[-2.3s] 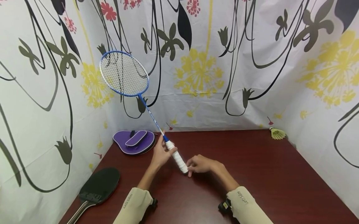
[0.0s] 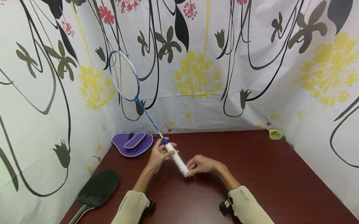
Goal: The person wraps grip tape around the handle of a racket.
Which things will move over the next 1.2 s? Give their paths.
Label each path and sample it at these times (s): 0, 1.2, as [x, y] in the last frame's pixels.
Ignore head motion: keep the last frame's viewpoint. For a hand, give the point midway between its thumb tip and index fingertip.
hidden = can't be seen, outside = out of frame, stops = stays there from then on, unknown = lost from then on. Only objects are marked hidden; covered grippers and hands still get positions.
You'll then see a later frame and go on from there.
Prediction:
blue and white badminton racket: [144, 109] [159, 91]
white grip tape: [178, 161] [166, 156]
left hand: [175, 145] [168, 139]
right hand: [190, 174] [191, 148]

